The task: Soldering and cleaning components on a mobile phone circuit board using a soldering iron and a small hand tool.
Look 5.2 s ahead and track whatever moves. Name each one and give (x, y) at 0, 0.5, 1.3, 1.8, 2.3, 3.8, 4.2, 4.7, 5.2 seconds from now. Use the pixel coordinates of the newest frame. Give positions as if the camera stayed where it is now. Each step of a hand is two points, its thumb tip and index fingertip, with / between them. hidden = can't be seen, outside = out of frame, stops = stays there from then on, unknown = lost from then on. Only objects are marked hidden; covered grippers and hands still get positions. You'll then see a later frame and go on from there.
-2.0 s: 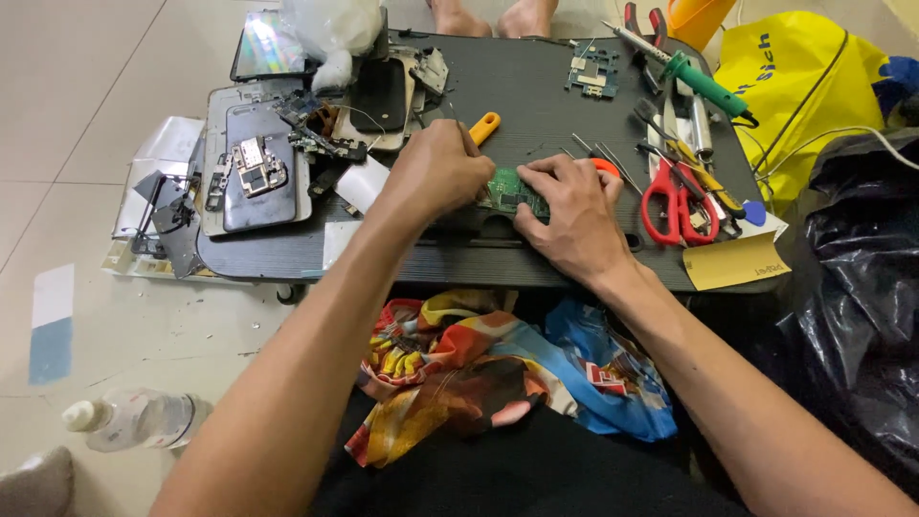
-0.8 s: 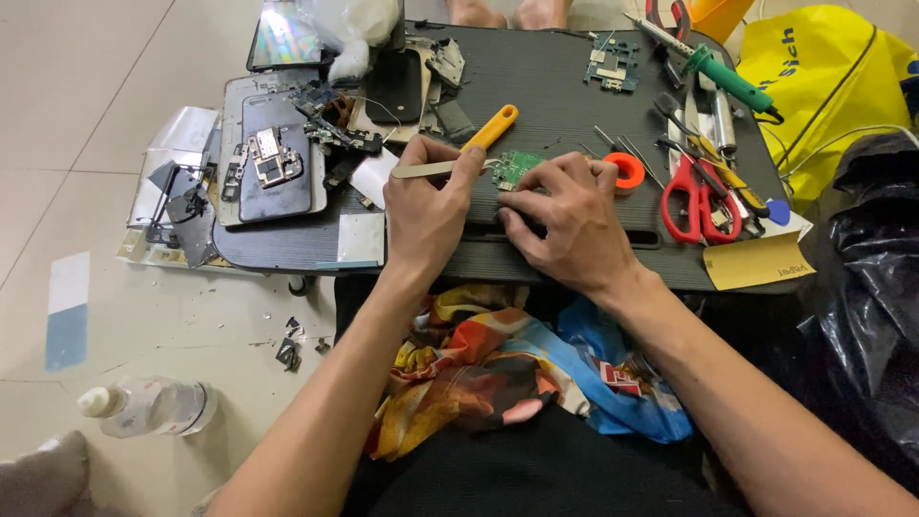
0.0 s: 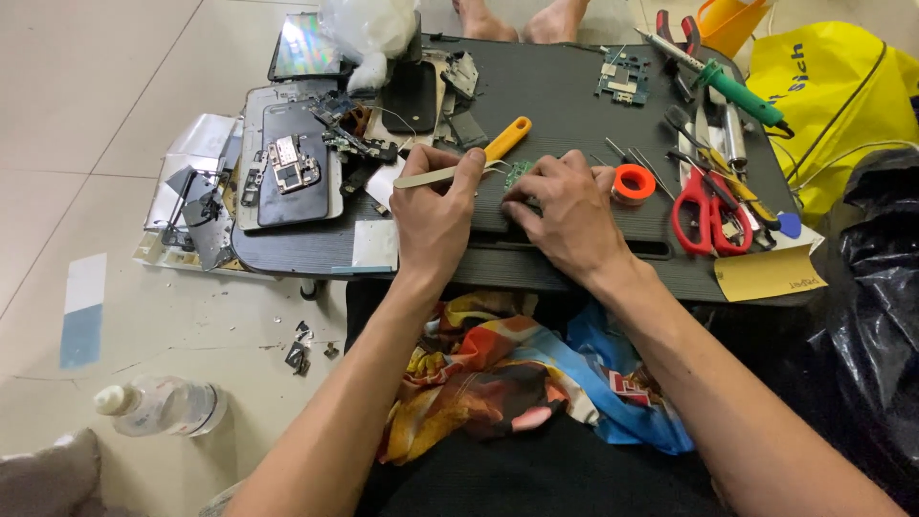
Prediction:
green circuit board: (523, 175) (591, 193) (541, 186) (544, 192) (543, 193) stops
metal tweezers: (445, 174) (439, 174) (471, 183) (472, 184) (473, 186) (485, 211) (506, 209) stops
left hand: (478, 156)/(464, 172) (471, 152)/(460, 168) (517, 176)/(491, 173) (516, 179)/(493, 177) (514, 184)/(495, 182) (472, 230)/(488, 195) (505, 216)/(499, 201) (503, 208)/(494, 209) (499, 204)/(487, 216)
right hand: (511, 205)/(512, 202) (516, 170)/(512, 170) (567, 149)/(568, 131) (534, 203)/(551, 172) (532, 203)/(548, 175) (538, 209)/(542, 178) stops

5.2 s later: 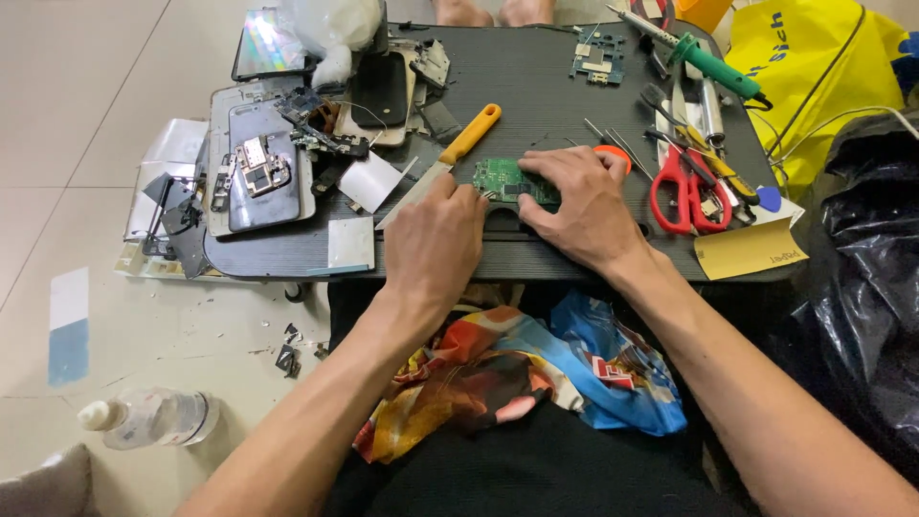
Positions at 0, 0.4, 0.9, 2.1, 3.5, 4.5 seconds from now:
metal tweezers: (480, 195) (482, 194) (485, 193) (471, 175) hidden hidden
left hand: (475, 196)/(465, 209) (470, 191)/(462, 210) (476, 196)/(476, 205) (467, 182)/(462, 185) (482, 173)/(468, 181) (482, 178)/(469, 182)
right hand: (520, 196)/(521, 166) (517, 193)/(520, 165) (511, 188)/(514, 173) (544, 135)/(548, 137) (526, 188)/(526, 162) (522, 188)/(524, 164)

